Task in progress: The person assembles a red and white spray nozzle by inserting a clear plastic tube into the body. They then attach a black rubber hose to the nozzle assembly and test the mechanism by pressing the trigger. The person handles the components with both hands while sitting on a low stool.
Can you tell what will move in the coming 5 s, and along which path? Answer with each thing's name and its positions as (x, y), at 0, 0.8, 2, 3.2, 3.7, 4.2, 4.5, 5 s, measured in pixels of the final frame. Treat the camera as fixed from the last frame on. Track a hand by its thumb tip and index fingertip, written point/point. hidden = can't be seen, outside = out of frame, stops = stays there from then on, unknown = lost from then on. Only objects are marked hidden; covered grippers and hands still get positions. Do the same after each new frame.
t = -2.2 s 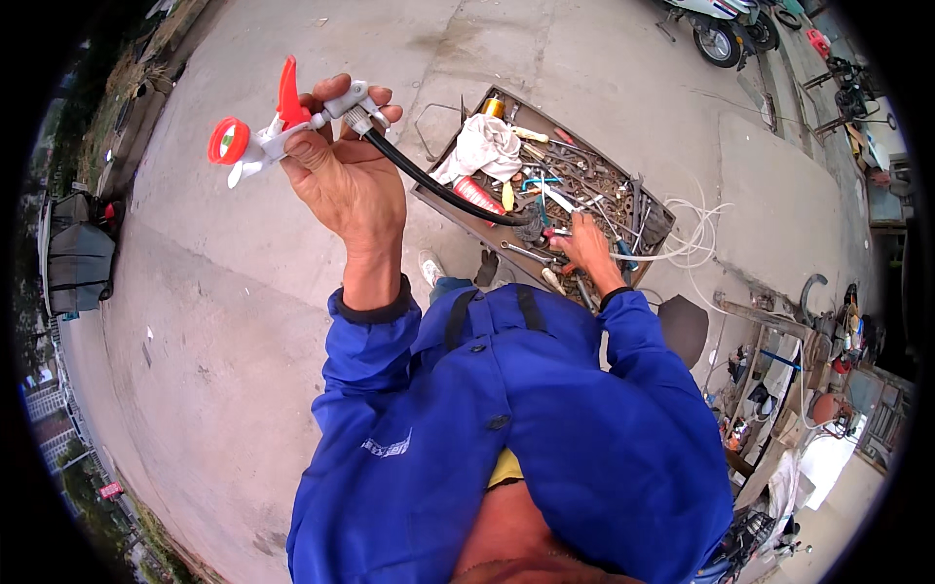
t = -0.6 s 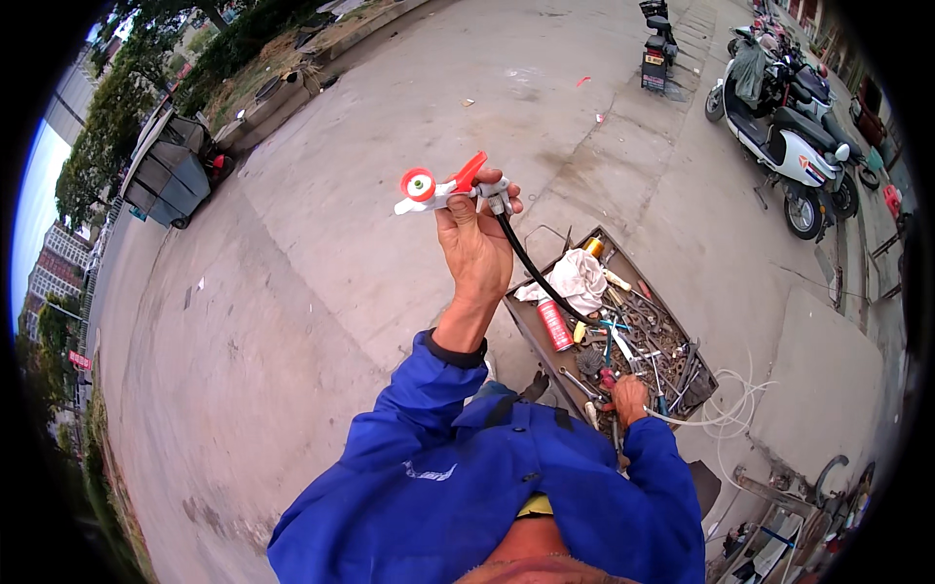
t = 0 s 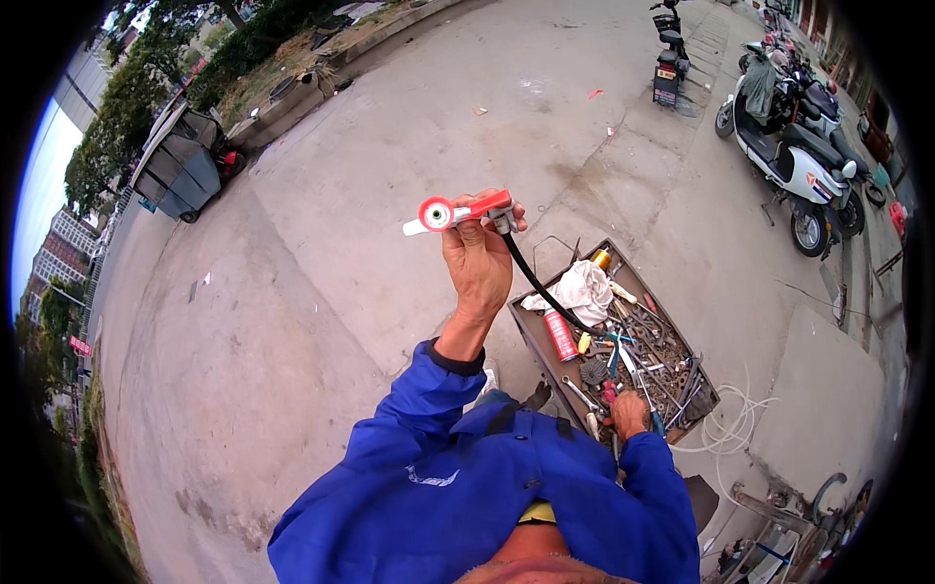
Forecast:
red and white spray nozzle: (454, 215) (485, 264) (452, 231) (454, 228) (456, 243) (455, 243) (482, 245) (499, 251)
black air hose with metal chuck: (533, 282) (558, 313) (516, 273) (523, 320) (524, 319) (542, 333) (552, 320) (566, 329)
left hand: (459, 222)/(477, 199) (499, 275)/(518, 247) (461, 240)/(485, 202) (462, 236)/(487, 213) (465, 248)/(483, 223) (474, 252)/(498, 221) (489, 251)/(508, 230) (508, 258)/(523, 233)
right hand: (614, 404)/(623, 401) (609, 409)/(627, 398) (509, 270)/(511, 280) (608, 396)/(625, 386) (610, 412)/(627, 401) (606, 410)/(622, 400) (615, 408)/(622, 402) (626, 340)/(638, 335)

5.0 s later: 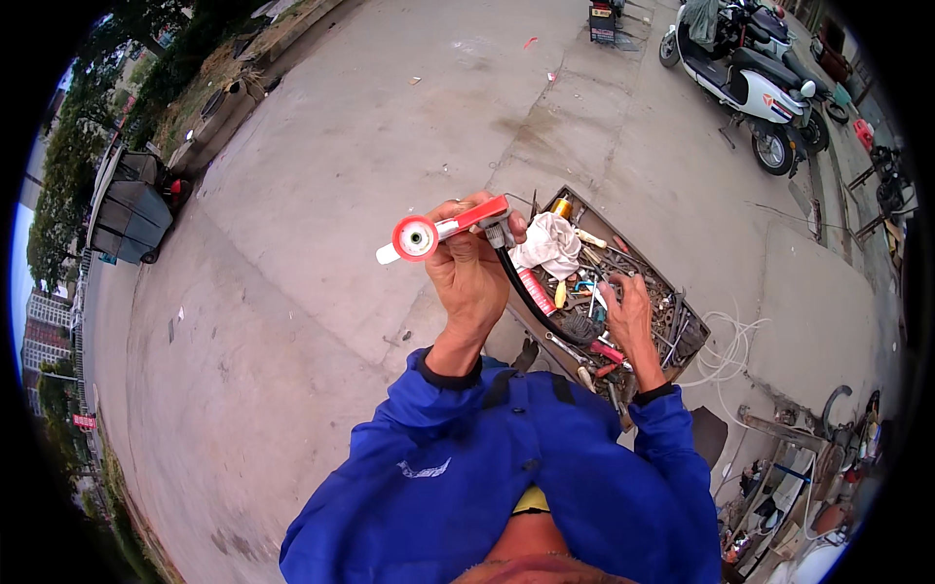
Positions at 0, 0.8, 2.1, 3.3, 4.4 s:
red and white spray nozzle: (440, 232) (449, 226) (496, 273) (458, 274) (463, 279)
black air hose with metal chuck: (532, 304) (514, 313) (559, 320) (547, 335) (556, 330)
left hand: (451, 238)/(463, 206) (456, 234)/(468, 209) (499, 336)/(511, 221) (448, 257)/(461, 251) (474, 260)/(480, 262)
right hand: (602, 290)/(614, 281) (488, 253)/(496, 214) (533, 252)/(514, 247) (523, 285)/(507, 289) (533, 298)/(523, 295)

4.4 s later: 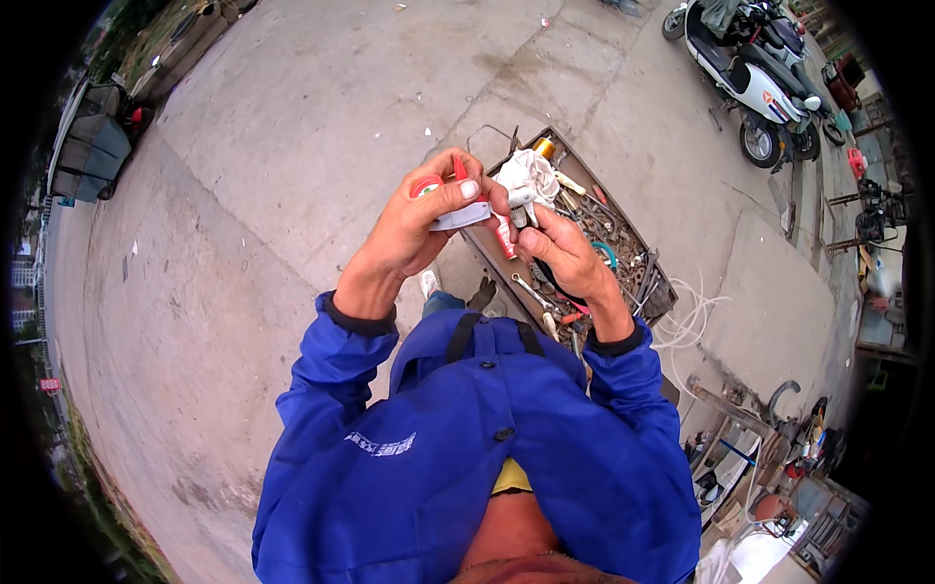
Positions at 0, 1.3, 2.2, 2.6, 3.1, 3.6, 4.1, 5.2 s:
red and white spray nozzle: (454, 203) (491, 217) (484, 223) (466, 204) (412, 158) (415, 156) (442, 196) (430, 228)
black air hose with metal chuck: (544, 272) (517, 241) (514, 250) (561, 256) (528, 218) (535, 218) (568, 239) (561, 281)
left hand: (472, 182)/(474, 186) (500, 240)/(506, 189) (498, 237)/(498, 200) (491, 214)/(484, 171) (423, 164)/(430, 127) (427, 167)/(432, 134) (470, 202)/(463, 155) (459, 241)/(456, 187)
right hand: (524, 234)/(508, 230) (510, 255)/(520, 240) (502, 259)/(521, 251) (603, 278)/(643, 256) (563, 307)/(582, 285) (566, 301)/(577, 294) stops

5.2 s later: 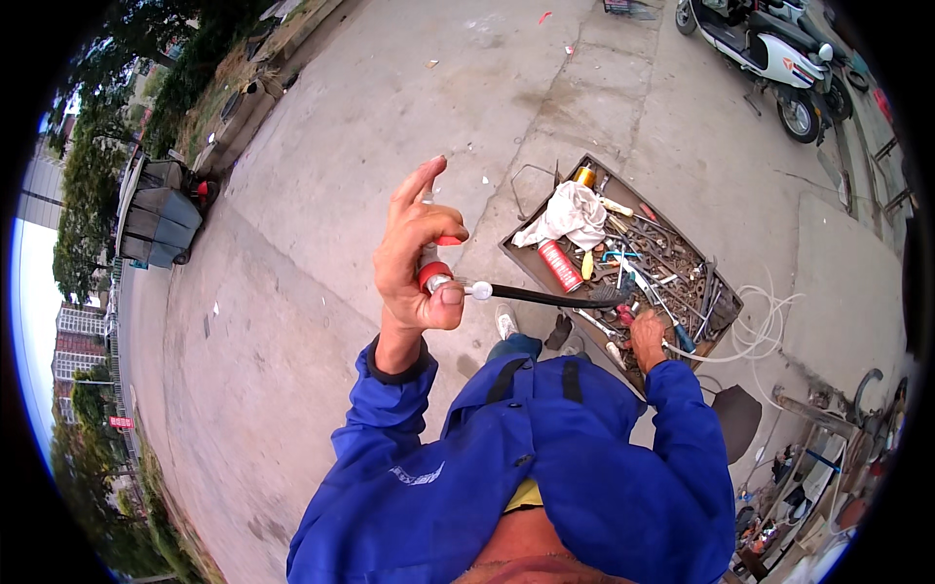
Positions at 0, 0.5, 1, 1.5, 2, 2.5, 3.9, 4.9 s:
red and white spray nozzle: (437, 269) (438, 258) (430, 245) (461, 239) (455, 239) (428, 288) (337, 375) (388, 352)
black air hose with metal chuck: (541, 298) (539, 292) (554, 285) (589, 290) (601, 236) (625, 153) (564, 170) (564, 170)
left hand: (459, 276)/(458, 231) (462, 263)/(461, 218) (455, 245)/(453, 206) (485, 240)/(479, 204) (454, 231)/(465, 203) (402, 276)/(412, 277) (324, 360)/(321, 355) (385, 335)/(380, 328)
right hand: (636, 328)/(645, 321) (633, 328)/(648, 312) (637, 327)/(646, 323) (669, 263)/(675, 260) (565, 242)/(577, 231) (629, 130)/(618, 111) (354, 381)/(359, 367) (400, 347)/(420, 370)

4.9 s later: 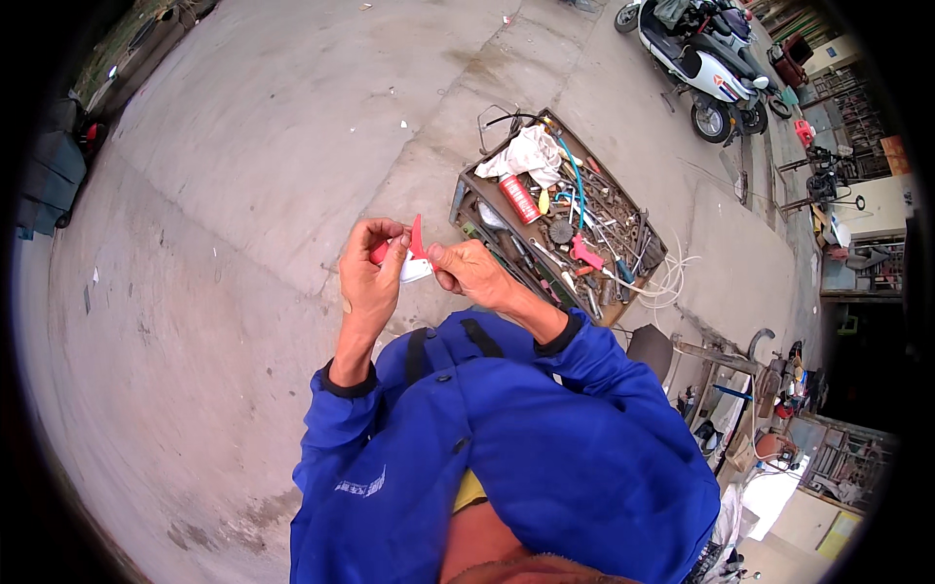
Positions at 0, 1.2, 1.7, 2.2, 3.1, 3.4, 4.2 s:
red and white spray nozzle: (408, 258) (633, 228) (593, 186) (557, 176) (586, 180) (521, 219) (319, 443)
white cloth rag: (527, 155) (535, 157) (560, 180) (520, 184) (589, 204) (589, 204) hidden
left hand: (404, 237)/(397, 229) (525, 158)/(528, 147) (544, 163)/(547, 166) (496, 156)/(505, 167) (580, 202)/(559, 159) (529, 242)/(500, 202) (324, 460)/(309, 453)
right hand: (433, 248)/(442, 280) (650, 236)/(635, 245) (611, 193)/(593, 195) (575, 180)/(557, 188) (599, 186)/(595, 181) (535, 223)/(530, 208) (318, 433)/(319, 425)

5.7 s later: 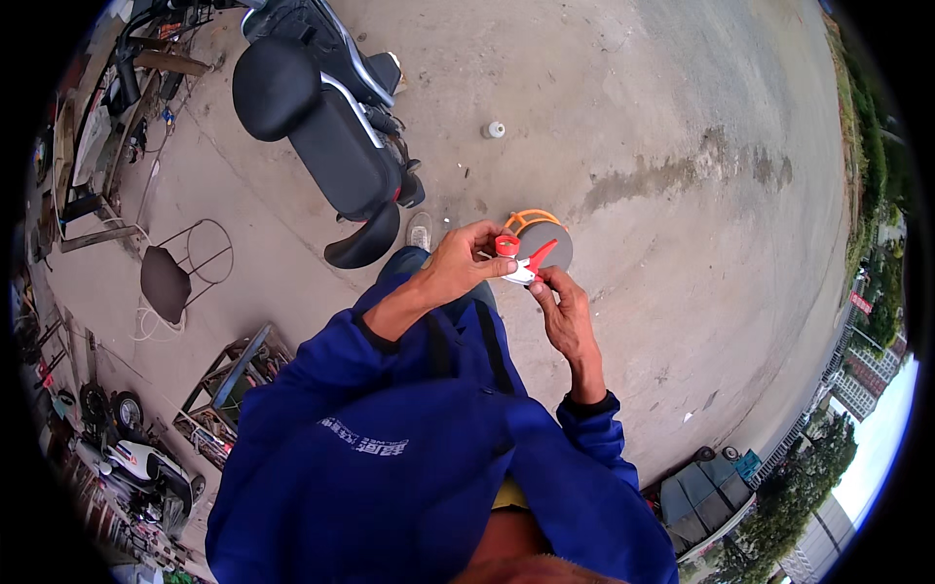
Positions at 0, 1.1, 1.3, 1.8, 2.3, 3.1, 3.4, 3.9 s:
red and white spray nozzle: (520, 264) (482, 236) (473, 221) (476, 203) (495, 204) (461, 170) stops
clear plastic tube: hidden (390, 225) (412, 209) (477, 162) (538, 160) (496, 129) (510, 125) (499, 120)
left hand: (515, 266)/(514, 243) (482, 242)/(461, 235) (474, 228)/(458, 216) (477, 202)/(460, 191) (492, 203)/(482, 183) (452, 171)/(449, 160) stops
right hand: (533, 284)/(535, 281) (413, 217)/(406, 210) (434, 190)/(430, 182) (480, 159)/(478, 155) (550, 153)/(545, 145) (525, 108)/(518, 104) (535, 104)/(528, 100) (520, 111)/(515, 102)

